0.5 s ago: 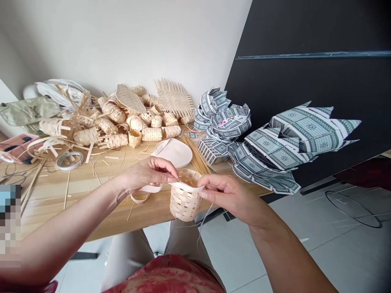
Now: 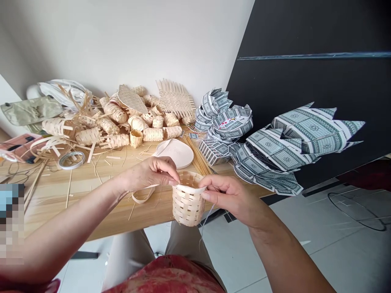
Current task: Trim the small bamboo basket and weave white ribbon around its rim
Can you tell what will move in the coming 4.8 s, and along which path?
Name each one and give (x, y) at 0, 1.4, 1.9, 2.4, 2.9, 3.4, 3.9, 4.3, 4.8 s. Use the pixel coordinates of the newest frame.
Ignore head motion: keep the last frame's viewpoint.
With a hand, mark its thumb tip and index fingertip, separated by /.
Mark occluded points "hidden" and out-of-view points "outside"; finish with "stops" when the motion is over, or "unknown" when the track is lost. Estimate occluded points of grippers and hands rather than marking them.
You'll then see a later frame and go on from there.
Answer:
small woven bamboo basket: (188, 200) (180, 195) (178, 188) (177, 185) (176, 188) (174, 164) (176, 171) (172, 171) (178, 179)
white ribbon strip: (148, 194) (185, 184) (184, 184) (151, 195) (150, 196) (152, 160) (154, 166) (153, 167) (184, 196)
needle with white thread: (210, 210) (201, 205) (197, 203) (205, 193) (196, 198) (213, 194) (199, 202) (191, 200) (192, 201)
left hand: (182, 185)/(181, 187) (190, 181)/(177, 184) (186, 183)/(178, 187) (181, 181)/(174, 180) (183, 182)/(181, 180) (171, 180)/(176, 186) (171, 189)/(174, 192) (170, 190)/(172, 193) (181, 197)/(183, 199)
right hand: (199, 193)/(202, 199) (190, 186)/(191, 191) (187, 186)/(187, 191) (193, 177)/(185, 172) (185, 181)/(186, 188) (221, 186)/(206, 175) (211, 179)/(203, 194) (198, 179)/(199, 193) (189, 181)/(192, 194)

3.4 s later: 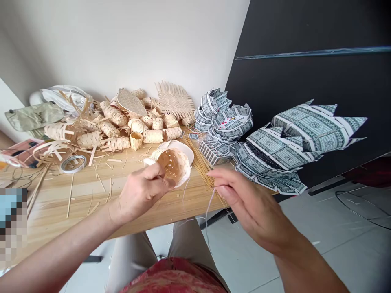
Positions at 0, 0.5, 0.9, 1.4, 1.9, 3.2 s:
small woven bamboo basket: (172, 165) (174, 173) (170, 173) (177, 180) (179, 184) (163, 176)
white ribbon strip: (150, 162) (152, 169) (151, 169) (183, 198) (178, 202) (146, 191)
needle with white thread: (211, 195) (197, 203) (190, 201) (191, 202) (193, 209) (178, 189)
left hand: (170, 182)/(175, 187) (169, 191)/(173, 194) (168, 191)/(171, 195) (179, 198)/(182, 201) (182, 200)/(185, 204) (162, 172)/(159, 172)
right hand: (219, 186)/(203, 175) (208, 180)/(202, 195) (196, 180)/(198, 194) (188, 183)/(191, 195) (179, 189)/(186, 201) (173, 171)/(171, 178)

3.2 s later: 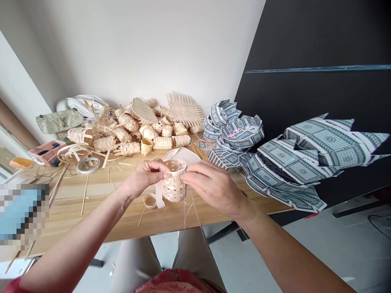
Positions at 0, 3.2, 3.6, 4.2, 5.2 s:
small woven bamboo basket: (175, 181) (153, 159) (180, 179) stops
needle with white thread: (189, 194) hidden hidden (186, 181) (185, 182)
left hand: (174, 177)/(171, 177) (157, 170)/(160, 170) (168, 173)/(164, 176) (177, 177)/(174, 180) (179, 180)/(177, 181)

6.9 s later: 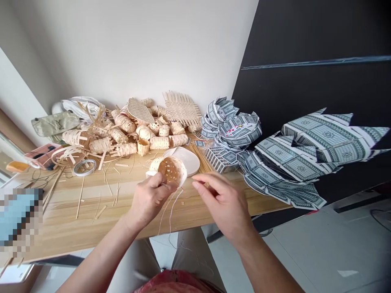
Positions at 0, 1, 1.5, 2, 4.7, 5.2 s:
small woven bamboo basket: (169, 173) (177, 187) (195, 210) (195, 176) (172, 209) (131, 159)
white ribbon strip: (151, 173) (147, 211) (175, 224) (161, 216) (150, 222) (140, 197)
needle with white thread: (182, 190) (270, 187) (306, 235) outside hidden hidden
left hand: (172, 186)/(175, 186) (174, 204)/(176, 206) (190, 218)/(187, 224) (202, 192)/(200, 192) (161, 218)/(159, 223) (129, 162)/(129, 161)
right hand: (193, 182)/(188, 183) (307, 170)/(303, 174) unknown

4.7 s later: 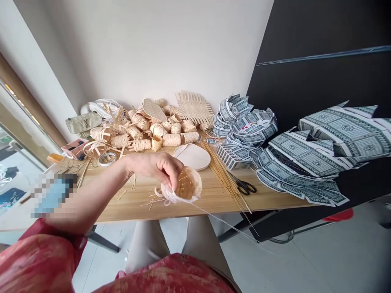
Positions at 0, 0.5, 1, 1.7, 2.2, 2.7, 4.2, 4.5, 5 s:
small woven bamboo basket: (185, 185) (150, 148) (191, 147) (191, 164) (177, 163) (193, 176) (198, 162) (198, 161) (194, 164)
white ribbon strip: (167, 193) (157, 180) (175, 175) (175, 177) (164, 180) (171, 177) (191, 175) (186, 174) (175, 158)
needle with white thread: hidden hidden hidden (321, 184) (294, 225) (274, 255) (211, 177) (218, 174) (207, 178)
left hand: (176, 189)/(174, 195) (149, 150)/(148, 150) (191, 161)/(188, 165) (191, 172)/(188, 177) (176, 165)/(175, 166) (193, 168)/(188, 170) (204, 169)/(201, 173) (199, 172)/(200, 173) (185, 176)/(188, 182)

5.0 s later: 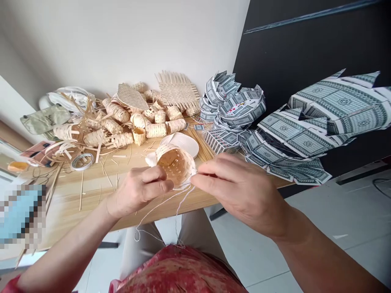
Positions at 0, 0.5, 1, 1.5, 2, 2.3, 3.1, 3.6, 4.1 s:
small woven bamboo basket: (175, 167) (171, 166) (175, 171) (175, 179) (175, 178) (173, 178) (168, 166) (163, 160) (166, 156)
white ribbon strip: (151, 160) (149, 161) (177, 190) (175, 189) (175, 187) (173, 186) (169, 180) (149, 186) (149, 185)
needle with white thread: (191, 186) (183, 185) (186, 189) (188, 192) (188, 194) (187, 192) (182, 184) (174, 180) (170, 177)
left hand: (165, 183)/(170, 188) (163, 183)/(168, 187) (172, 187)/(179, 191) (174, 184)/(178, 194) (176, 185)/(177, 193) (174, 185)/(176, 192) (169, 178)/(172, 182) (162, 175)/(172, 172) (164, 166)/(172, 165)
right hand: (205, 173)/(195, 187) (193, 173)/(190, 187) (185, 173)/(185, 185) (183, 177)/(183, 185) (178, 181)/(182, 189) (180, 180)/(182, 185) (167, 174)/(173, 182) (172, 168)/(175, 176) (175, 174)/(172, 178)

